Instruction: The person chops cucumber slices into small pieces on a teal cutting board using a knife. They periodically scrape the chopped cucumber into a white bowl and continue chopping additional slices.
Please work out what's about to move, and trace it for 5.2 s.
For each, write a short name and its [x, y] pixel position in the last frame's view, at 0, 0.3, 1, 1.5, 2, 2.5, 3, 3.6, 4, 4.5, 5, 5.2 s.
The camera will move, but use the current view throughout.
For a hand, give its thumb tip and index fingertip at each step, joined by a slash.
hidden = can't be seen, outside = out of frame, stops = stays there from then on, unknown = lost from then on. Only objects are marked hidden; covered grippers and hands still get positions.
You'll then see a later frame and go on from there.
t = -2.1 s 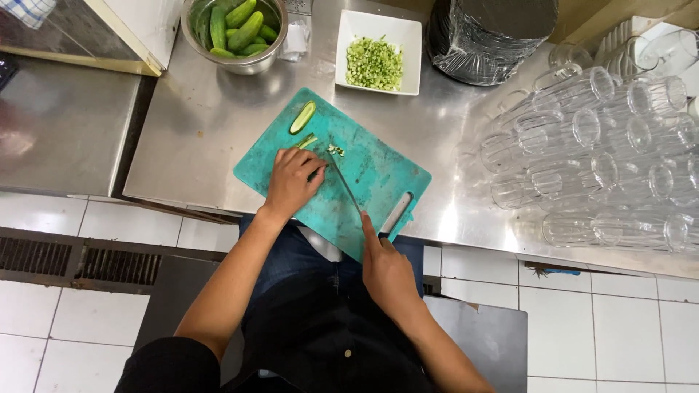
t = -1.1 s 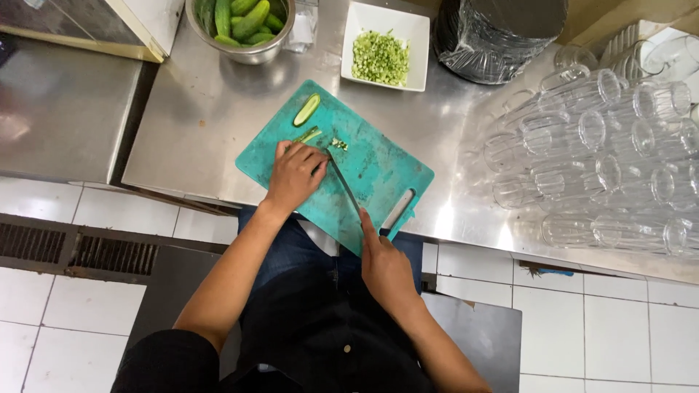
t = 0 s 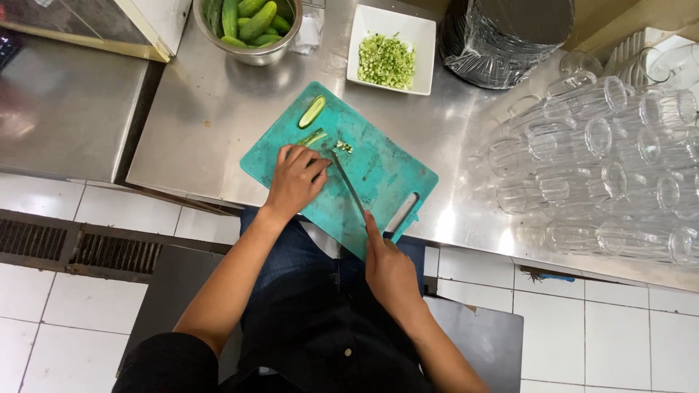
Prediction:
left hand: [323, 166]/[327, 165] [328, 163]/[330, 163] [324, 164]/[325, 161] [326, 161]/[325, 164] [324, 164]/[326, 164] [325, 163]/[325, 163] [325, 162]/[324, 164] [326, 162]/[326, 163] [325, 162]/[325, 164] [325, 162]/[325, 163] [331, 159]/[334, 153] [324, 165]/[322, 155]

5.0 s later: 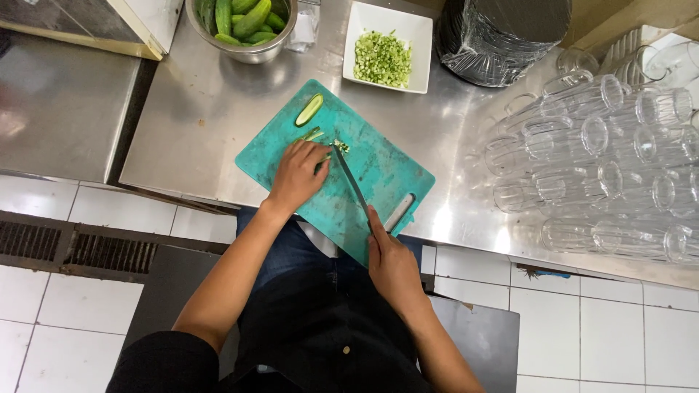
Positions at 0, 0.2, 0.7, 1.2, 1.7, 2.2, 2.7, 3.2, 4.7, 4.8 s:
left hand: [327, 159]/[331, 153] [320, 165]/[319, 155] [322, 162]/[324, 160] [324, 161]/[326, 161] [323, 162]/[323, 161] stops
right hand: [374, 243]/[370, 208] [374, 243]/[368, 209] [371, 244]/[366, 211] [367, 243]/[360, 209] [372, 244]/[367, 211] [368, 244]/[361, 211] stops

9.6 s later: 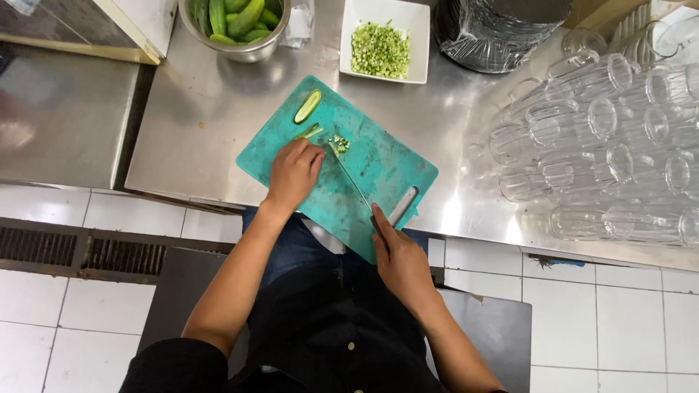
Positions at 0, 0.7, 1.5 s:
kitchen knife with dark handle: [359, 191] [390, 194] [368, 195]
left hand: [322, 153]/[320, 155] [350, 170]/[368, 156] [307, 141]/[303, 139]
right hand: [375, 238]/[371, 205] [404, 230]/[415, 215] [390, 242]/[386, 232]

